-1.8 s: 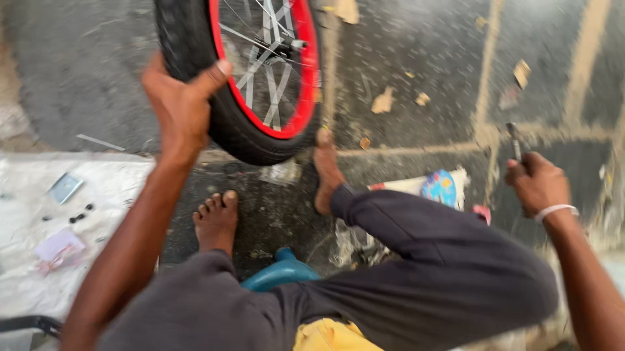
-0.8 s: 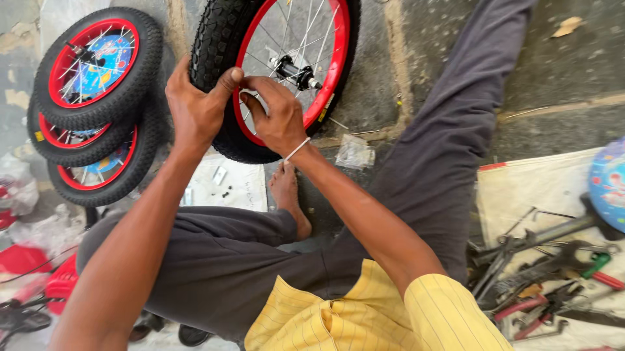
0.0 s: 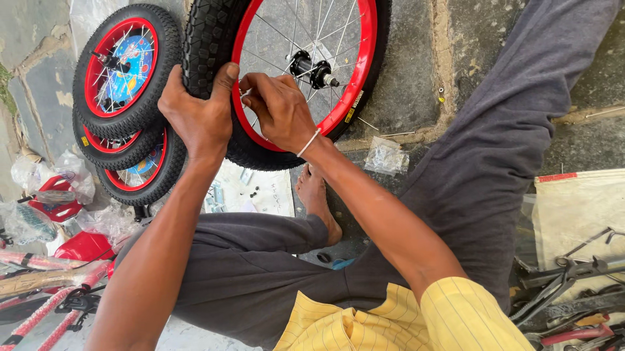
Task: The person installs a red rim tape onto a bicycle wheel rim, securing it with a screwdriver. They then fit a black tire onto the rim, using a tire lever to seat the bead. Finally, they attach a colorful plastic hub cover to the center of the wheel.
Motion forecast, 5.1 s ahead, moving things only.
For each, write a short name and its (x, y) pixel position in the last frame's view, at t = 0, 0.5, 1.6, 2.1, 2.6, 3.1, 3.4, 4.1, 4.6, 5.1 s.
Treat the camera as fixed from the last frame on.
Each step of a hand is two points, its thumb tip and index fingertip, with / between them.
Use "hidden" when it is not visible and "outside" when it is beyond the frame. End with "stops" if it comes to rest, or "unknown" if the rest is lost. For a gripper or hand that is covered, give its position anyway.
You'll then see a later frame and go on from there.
red-rimmed bicycle wheel with black tire: (293, 66) (297, 61) (294, 64) (298, 61) (292, 83) (288, 99) (303, 113) (315, 106) stops
blue space-print plastic hub cover disc: outside outside outside outside outside outside (619, 127) (320, 165) (333, 150) (328, 138)
left hand: (232, 62)/(212, 70) (236, 55)/(211, 65) (236, 54)/(209, 65) (239, 50)/(213, 64) unknown
right hand: (248, 93)/(246, 84) (245, 88)/(248, 80) (245, 90)/(243, 81) (248, 80)/(247, 81) (267, 114)/(263, 100) outside outside (397, 170)/(403, 152) (403, 150)/(400, 143) (383, 132)/(398, 108)

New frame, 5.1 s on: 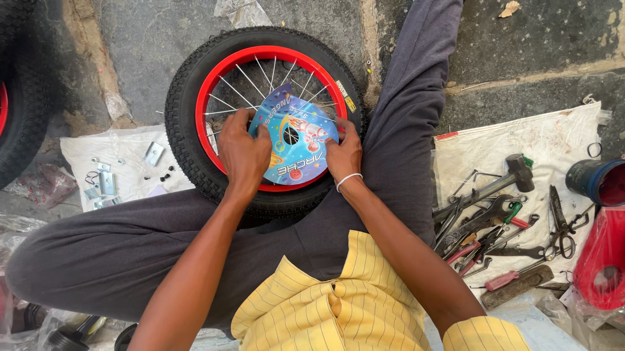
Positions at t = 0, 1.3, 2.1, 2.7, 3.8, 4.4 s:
red-rimmed bicycle wheel with black tire: (267, 119) (267, 119) (263, 106) stops
blue space-print plastic hub cover disc: (292, 137) (288, 97) (273, 80) (272, 78) (271, 81) (266, 89)
left hand: (263, 123)/(257, 118) (273, 76)/(269, 70) (241, 74)/(248, 67) (254, 78)/(249, 79) (226, 92)/(226, 89) (228, 106)/(216, 101)
right hand: (328, 139)/(339, 120) (314, 117)/(320, 110) (322, 114)/(307, 98) (309, 119)/(300, 103) (312, 121)/(309, 111) (304, 123)/(304, 95)

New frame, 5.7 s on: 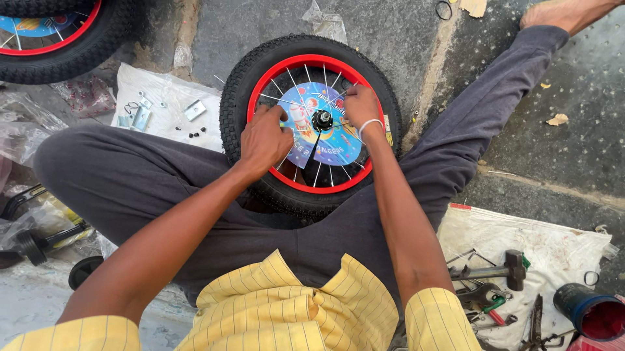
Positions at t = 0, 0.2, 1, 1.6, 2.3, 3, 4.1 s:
red-rimmed bicycle wheel with black tire: (311, 124) (314, 123) (313, 124) (315, 104) (358, 119) (367, 153) (416, 112)
blue space-print plastic hub cover disc: (318, 123) (322, 122) (324, 124) (321, 104) (366, 113) (376, 144) (429, 103)
left hand: (287, 130)/(285, 117) (298, 142)/(298, 130) (310, 172)/(315, 161) (253, 67)/(229, 63) (360, 115)/(339, 96) (347, 156)/(324, 130) (406, 75)/(393, 50)
right hand: (349, 100)/(350, 91) (356, 94)/(360, 83) (364, 96)/(365, 87) (340, 155)/(349, 145) (391, 120)/(380, 138) (319, 190)/(315, 185) (391, 92)/(380, 84)

